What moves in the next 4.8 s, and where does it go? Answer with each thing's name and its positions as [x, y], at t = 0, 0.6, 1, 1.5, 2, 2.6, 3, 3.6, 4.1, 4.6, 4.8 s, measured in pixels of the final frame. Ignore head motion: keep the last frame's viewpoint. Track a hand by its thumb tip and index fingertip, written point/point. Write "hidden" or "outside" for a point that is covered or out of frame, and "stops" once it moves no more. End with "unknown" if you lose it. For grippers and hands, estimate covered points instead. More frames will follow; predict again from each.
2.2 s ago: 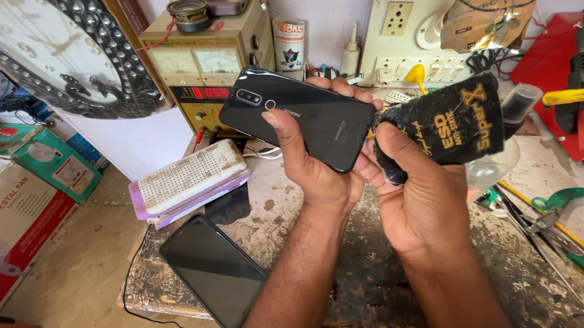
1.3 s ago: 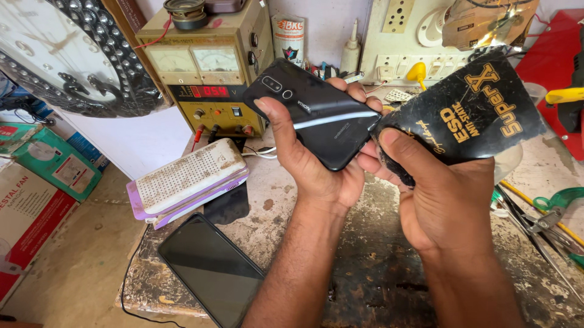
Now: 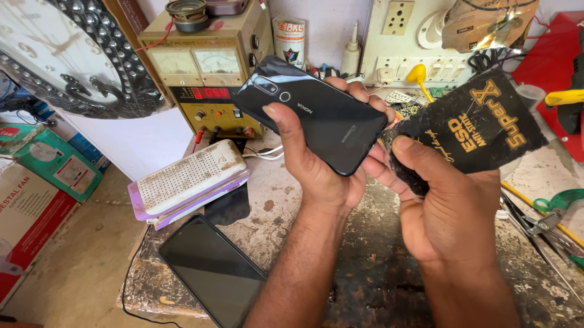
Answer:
black Nokia smartphone: [310, 115] [303, 118] [306, 120] [316, 119] [319, 116] [312, 118] [322, 115] [321, 114] [321, 116] [330, 115] [336, 116]
black Super X ESD plastic card: [465, 128] [470, 133] [467, 134] [464, 122] [471, 126] [482, 143] [491, 129] [483, 124] [476, 122] [458, 106] [446, 101]
left hand: [265, 113]/[344, 102] [268, 127]/[339, 99] [281, 130]/[344, 101] [271, 116]/[346, 103] [271, 121]/[354, 103] [273, 147]/[351, 108] [264, 127]/[357, 109] [261, 126]/[357, 113] [259, 117]/[348, 107] [269, 94]/[355, 97] [276, 95]/[351, 95]
right hand: [405, 141]/[416, 110] [396, 142]/[423, 114] [401, 134]/[429, 110] [399, 130]/[417, 104] [410, 136]/[423, 111] [417, 147]/[445, 115] [415, 140]/[430, 113] [416, 144]/[427, 116] [406, 139]/[416, 112] [410, 125]/[407, 103] [404, 128]/[398, 104]

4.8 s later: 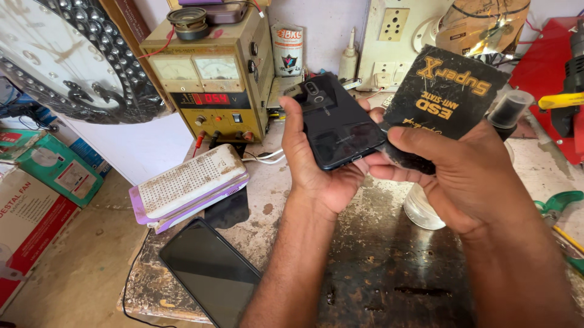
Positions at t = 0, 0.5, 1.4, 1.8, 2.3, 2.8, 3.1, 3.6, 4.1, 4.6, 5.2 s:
black Nokia smartphone: [334, 120] [328, 119] [335, 115] [339, 119] [339, 117] [341, 99] [312, 113] [339, 124] [362, 146] [372, 152] [374, 157]
black Super X ESD plastic card: [441, 106] [418, 124] [461, 112] [442, 116] [461, 113] [471, 123] [413, 162] [409, 166] [424, 168] [432, 165] [445, 147]
left hand: [275, 100]/[348, 100] [271, 97]/[338, 100] [272, 94]/[356, 100] [277, 95]/[353, 98] [287, 85]/[362, 98] [356, 98]/[324, 65] [333, 89]/[247, 74] [369, 102]/[321, 70] [349, 90]/[345, 94] [368, 98]/[360, 102] [363, 98]/[362, 105]
right hand: [400, 132]/[394, 108] [387, 147]/[380, 125] [410, 130]/[418, 102] [398, 138]/[399, 117] [412, 134]/[420, 110] [401, 135]/[420, 113] [374, 171]/[380, 154] [375, 171]/[385, 154] [385, 158]/[395, 147] [392, 155]/[405, 141] [393, 149]/[413, 133]

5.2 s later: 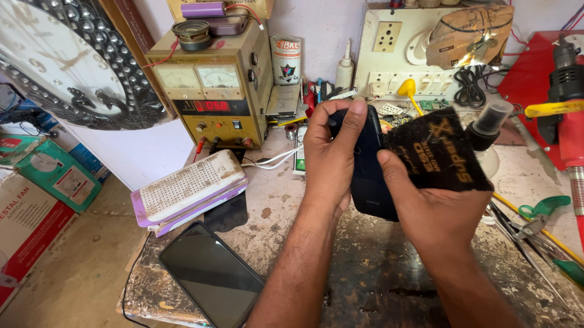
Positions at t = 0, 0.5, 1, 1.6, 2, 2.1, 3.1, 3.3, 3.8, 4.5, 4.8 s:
black Nokia smartphone: [370, 162] [372, 169] [375, 177] [376, 179] [347, 155] [340, 151] [374, 172] [362, 164] [357, 158] [387, 180] [361, 211]
black Super X ESD plastic card: [436, 153] [478, 149] [481, 153] [491, 178] [410, 82] [395, 74] [482, 150] [474, 157] [484, 172] [503, 151] [450, 177]
left hand: [358, 106]/[357, 113] [346, 118]/[372, 89] [314, 105]/[380, 110] [312, 113]/[382, 116] [266, 109]/[312, 81] [259, 112]/[298, 77] [306, 103]/[369, 99] [291, 102]/[352, 85] [285, 105]/[337, 80] [386, 216]/[340, 113] [361, 258]/[335, 161]
right hand: [387, 155]/[406, 140] [414, 154]/[445, 132] [413, 169]/[456, 126] [421, 169]/[480, 135] [488, 179]/[519, 155] [509, 174]/[544, 154] [451, 174]/[470, 136] [441, 177]/[453, 148] [453, 194]/[450, 164] [461, 181]/[455, 173] [426, 204]/[424, 196]

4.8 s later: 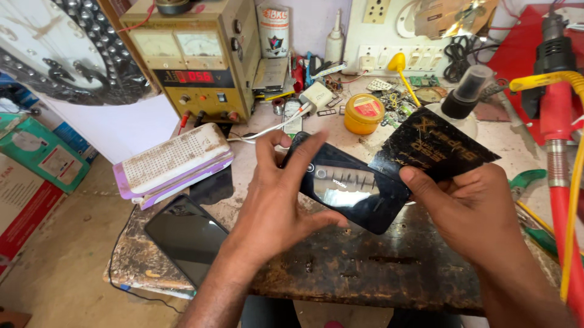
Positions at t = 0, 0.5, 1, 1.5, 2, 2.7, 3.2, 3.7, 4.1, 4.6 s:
black Nokia smartphone: [345, 184] [341, 197] [341, 203] [327, 198] [319, 185] [319, 187] [327, 194] [329, 192] [325, 208] [343, 184]
black Super X ESD plastic card: [431, 149] [401, 172] [404, 165] [442, 137] [348, 215] stops
left hand: [345, 229]/[321, 135] [335, 231]/[345, 172] [339, 229]/[343, 175] [335, 225]/[326, 175] [331, 217]/[307, 167] [335, 216]/[310, 166] [349, 220]/[311, 177] [341, 194]/[315, 188] [330, 184]/[326, 205] [352, 202]/[333, 163]
right hand: [409, 177]/[408, 170] [390, 187]/[388, 170] [389, 192]/[385, 186] [418, 166]/[430, 152] [353, 180]/[368, 156] [358, 175]/[360, 168] [376, 174]/[368, 152] [357, 212]/[376, 169] [365, 218]/[368, 181] [350, 201]/[382, 136]

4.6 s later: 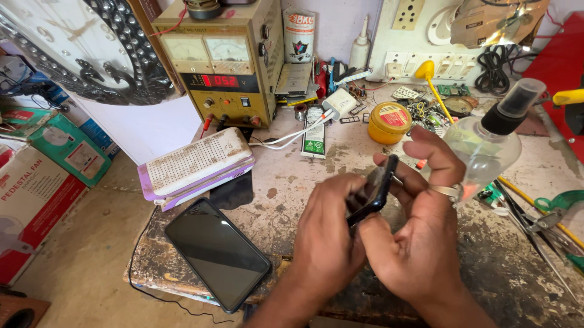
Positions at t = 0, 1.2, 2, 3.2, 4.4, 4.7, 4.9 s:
black Nokia smartphone: [367, 196] [350, 187] [335, 172] [339, 144] [355, 181] [344, 213] [338, 221]
black Super X ESD plastic card: [372, 230] [372, 230] [372, 230] [372, 230] [498, 150] [439, 104] [426, 114]
left hand: [374, 215]/[358, 174] [361, 218]/[356, 139] [336, 172]/[333, 110] [338, 146]/[329, 66] [345, 205]/[361, 117] [330, 204]/[373, 137] [320, 199]/[375, 144]
right hand: [373, 215]/[412, 149] [364, 206]/[382, 132] [378, 186]/[391, 136] [277, 270]/[301, 212] [467, 185]/[470, 173] [401, 147]/[397, 135] [395, 162]/[385, 148]

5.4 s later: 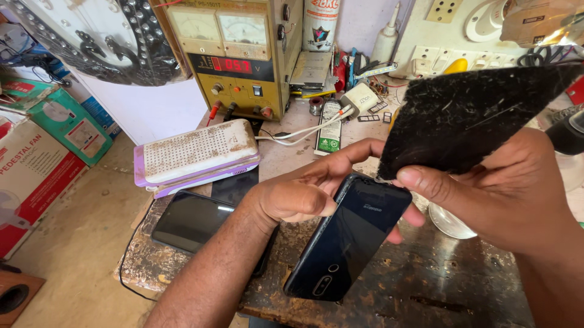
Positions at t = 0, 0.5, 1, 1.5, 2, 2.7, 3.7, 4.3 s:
black Nokia smartphone: [347, 238] [347, 240] [361, 222] [367, 213] [360, 180] [332, 136] [352, 130] [364, 127]
black Super X ESD plastic card: [470, 120] [466, 130] [477, 177] [484, 202] [450, 101] [414, 116] [372, 198] [391, 184]
left hand: [333, 206]/[399, 161] [336, 213]/[404, 162] [354, 236]/[397, 142] [354, 235]/[395, 138] [358, 207]/[382, 113] [330, 146]/[301, 62] [329, 149]/[308, 92] [350, 148]/[325, 90]
right hand: [416, 177]/[406, 163] [411, 188]/[402, 175] [430, 203]/[426, 188] [471, 202]/[458, 206] [419, 159]/[432, 123] [389, 154]/[405, 128] [370, 192]/[390, 169] [385, 178]/[399, 156]

